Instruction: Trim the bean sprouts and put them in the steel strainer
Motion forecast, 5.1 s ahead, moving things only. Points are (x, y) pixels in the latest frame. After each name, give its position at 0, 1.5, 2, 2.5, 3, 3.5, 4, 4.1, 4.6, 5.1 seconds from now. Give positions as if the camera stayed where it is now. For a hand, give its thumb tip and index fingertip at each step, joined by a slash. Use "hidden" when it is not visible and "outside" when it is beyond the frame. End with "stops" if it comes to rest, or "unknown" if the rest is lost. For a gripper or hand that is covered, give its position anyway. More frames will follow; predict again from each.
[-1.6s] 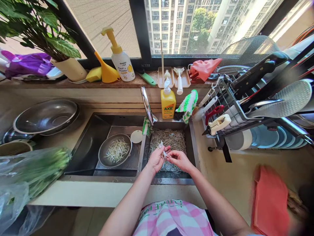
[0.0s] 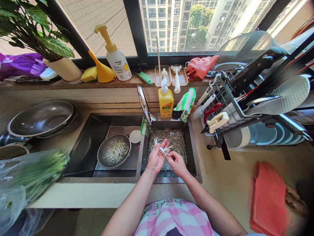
handful of bean sprouts: (162, 149) (164, 151) (167, 151) (167, 155) (166, 155) (168, 162) (161, 154) (162, 155) (162, 157) (164, 158)
left hand: (159, 145)/(161, 145) (169, 154)/(169, 152) (170, 157)/(169, 157) (167, 162)/(168, 164) (166, 162)/(167, 163) (168, 168)/(168, 168) (164, 154)/(165, 153) (166, 154)/(165, 154) (167, 157)/(166, 157) (170, 160)/(168, 160)
right hand: (167, 157)/(169, 159) (168, 151)/(166, 149) (173, 142)/(173, 143) (175, 150)/(171, 149) (178, 143)/(178, 142) (171, 157)/(170, 156) (169, 156)/(171, 159) (165, 159)/(168, 163) (170, 154)/(168, 152) (171, 151)/(169, 152)

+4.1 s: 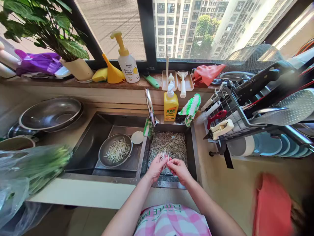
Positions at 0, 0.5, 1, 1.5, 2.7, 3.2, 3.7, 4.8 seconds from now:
handful of bean sprouts: (164, 158) (164, 160) (166, 161) (167, 164) (167, 165) (167, 162) (165, 162) (157, 155)
left hand: (168, 158)/(167, 157) (169, 161)/(168, 160) (172, 164)/(169, 164) (175, 167)/(173, 166) (173, 168)/(172, 164) (172, 164)/(171, 161) (171, 171)/(173, 161) (158, 158)/(160, 148)
right hand: (167, 163)/(169, 167) (172, 158)/(170, 155) (173, 155)/(171, 156) (171, 160)/(169, 162) (170, 160)/(172, 161) (171, 156)/(170, 156) (169, 162)/(167, 164) (174, 160)/(173, 161)

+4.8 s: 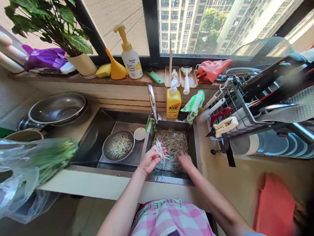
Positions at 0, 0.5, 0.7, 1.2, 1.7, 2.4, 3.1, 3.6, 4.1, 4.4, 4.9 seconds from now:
handful of bean sprouts: (159, 150) (160, 147) (160, 146) (159, 149) (140, 152) (115, 147) hidden hidden hidden hidden hidden
handful of bean sprouts: hidden hidden hidden hidden hidden hidden hidden (176, 150) (165, 157) (163, 154) (164, 154)
left hand: (160, 153)/(162, 144) (158, 148)/(163, 142) (158, 148)/(163, 143) (162, 150)/(161, 143) (138, 148)/(140, 145) (120, 148)/(116, 146) (160, 162)/(162, 161) (165, 158)/(165, 157) (163, 152)/(168, 151) (161, 149)/(166, 149) (162, 147)/(164, 147)
right hand: (176, 156)/(175, 158) (163, 155)/(161, 155) (163, 156)/(163, 157) (170, 153)/(171, 155) (179, 162)/(176, 161) (170, 146)/(174, 147) (170, 147)/(171, 148) (173, 153)/(173, 156) (167, 164)/(165, 154) (168, 159)/(166, 157) (172, 147)/(172, 150)

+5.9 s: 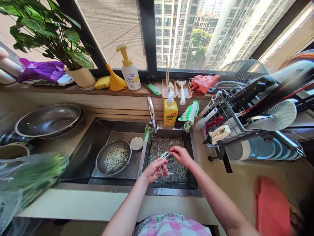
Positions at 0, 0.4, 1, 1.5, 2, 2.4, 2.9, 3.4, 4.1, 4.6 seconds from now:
handful of bean sprouts: (163, 164) (164, 166) (162, 162) (161, 159) stops
left hand: (165, 160)/(167, 162) (164, 159)/(166, 162) (161, 154)/(163, 153) (158, 153)/(159, 152) stops
right hand: (172, 153)/(169, 152) (173, 153)/(170, 153) (167, 163)/(166, 164) (170, 160)/(170, 162) (170, 160)/(169, 161) (175, 155)/(175, 156) (179, 154)/(178, 154) (170, 163)/(168, 161) (169, 163)/(169, 167) (171, 164)/(170, 164)

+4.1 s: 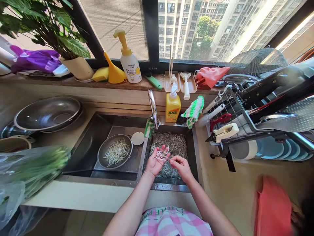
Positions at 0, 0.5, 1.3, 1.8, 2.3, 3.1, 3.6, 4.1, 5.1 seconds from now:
handful of bean sprouts: (162, 155) (161, 155) (158, 158) (130, 155) hidden hidden hidden hidden hidden
handful of bean sprouts: hidden hidden hidden hidden hidden (170, 155) (163, 159) (162, 156) (165, 162)
left hand: (157, 149)/(159, 149) (159, 149)/(161, 150) (159, 156)/(162, 156) (130, 151)/(133, 150) unknown
right hand: (170, 161)/(170, 164) (172, 161)/(171, 161) (177, 167)/(176, 164) (177, 163)/(178, 163) (167, 152)/(164, 150) (169, 157)/(168, 159) (167, 164)/(164, 158) (169, 158)/(167, 157) (170, 157)/(170, 156)

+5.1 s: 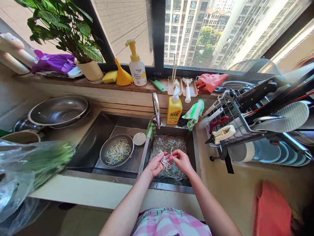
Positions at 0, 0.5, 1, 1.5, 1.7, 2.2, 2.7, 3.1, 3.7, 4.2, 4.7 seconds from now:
left hand: (165, 154)/(167, 153) (161, 150)/(163, 150) (163, 151)/(165, 151) (165, 150)/(166, 150) (165, 151)/(165, 150) (166, 151)/(167, 151) (168, 152)/(168, 152) (172, 156)/(172, 158) (171, 156)/(171, 160) (170, 159)/(173, 162) (167, 155)/(169, 157)
right hand: (171, 157)/(171, 156) (174, 157)/(173, 156) (175, 157)/(174, 158) (168, 160)/(169, 162) (170, 159)/(169, 161) (170, 156)/(168, 157) (174, 151)/(173, 153) (169, 152)/(166, 152) (171, 152)/(170, 154) (175, 152)/(173, 151) (174, 148)/(172, 147)

